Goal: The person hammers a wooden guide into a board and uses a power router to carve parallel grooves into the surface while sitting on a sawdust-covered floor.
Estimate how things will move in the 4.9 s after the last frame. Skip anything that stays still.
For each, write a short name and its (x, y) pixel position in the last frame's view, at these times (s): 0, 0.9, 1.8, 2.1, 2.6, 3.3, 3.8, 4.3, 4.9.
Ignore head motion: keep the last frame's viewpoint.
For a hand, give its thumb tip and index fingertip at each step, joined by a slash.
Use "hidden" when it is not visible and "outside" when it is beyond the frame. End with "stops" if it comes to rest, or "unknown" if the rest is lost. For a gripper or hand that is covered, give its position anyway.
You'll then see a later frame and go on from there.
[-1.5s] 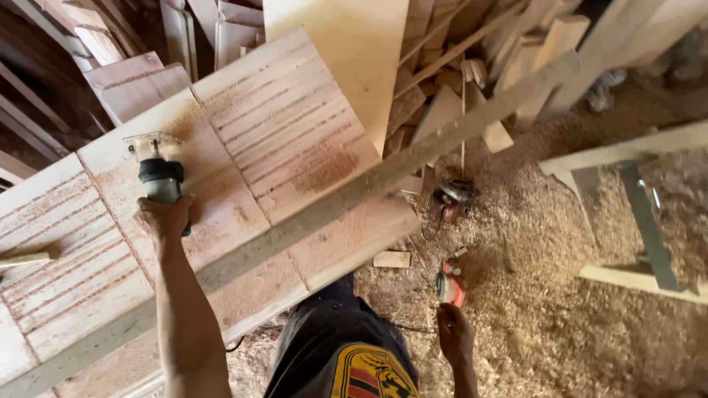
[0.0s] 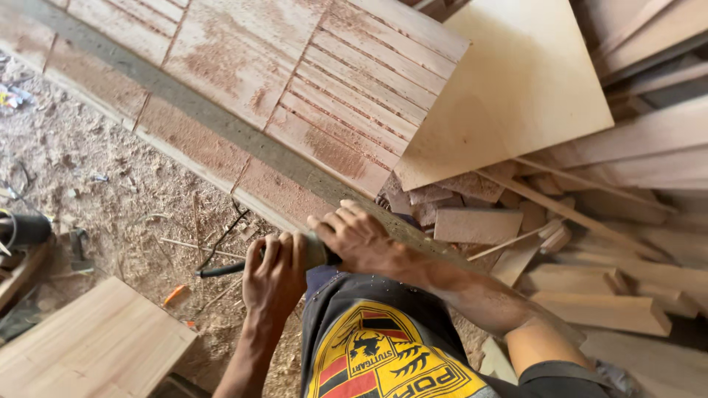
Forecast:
dark green corded trim router: (311, 250) (412, 247) (386, 195) (394, 188) (389, 184) (378, 178) (369, 172) (361, 166) (353, 154)
left hand: (297, 249)/(295, 235) (398, 297)/(384, 264) (301, 176)/(252, 180) (307, 168)/(242, 181) stops
right hand: (324, 244)/(310, 212) (406, 224)/(417, 204) (366, 222)/(364, 195) (379, 218)/(367, 169) (372, 210)/(360, 170) (362, 204)/(347, 166) (352, 199)/(338, 167) (345, 195)/(332, 169) (341, 187)/(329, 158)

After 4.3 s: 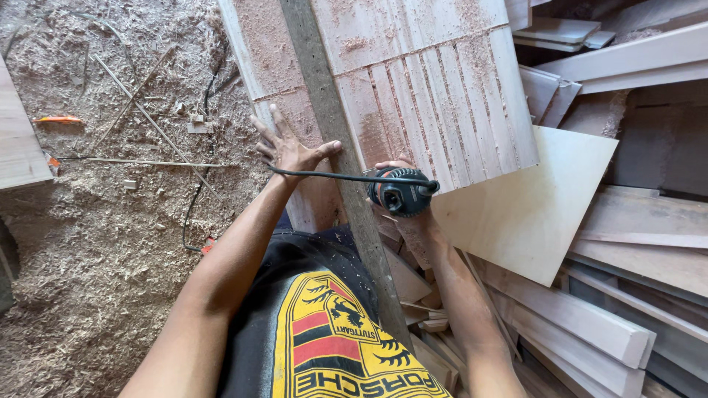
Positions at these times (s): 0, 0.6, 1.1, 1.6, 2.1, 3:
dark green corded trim router: (400, 191) (399, 175) (395, 159) (393, 147) (393, 132) (390, 87)
right hand: (366, 201)/(378, 174) (366, 190)/(378, 161) (362, 179)/(374, 142) (361, 168)/(372, 140) (361, 158)/(375, 133) (351, 120)/(362, 88)

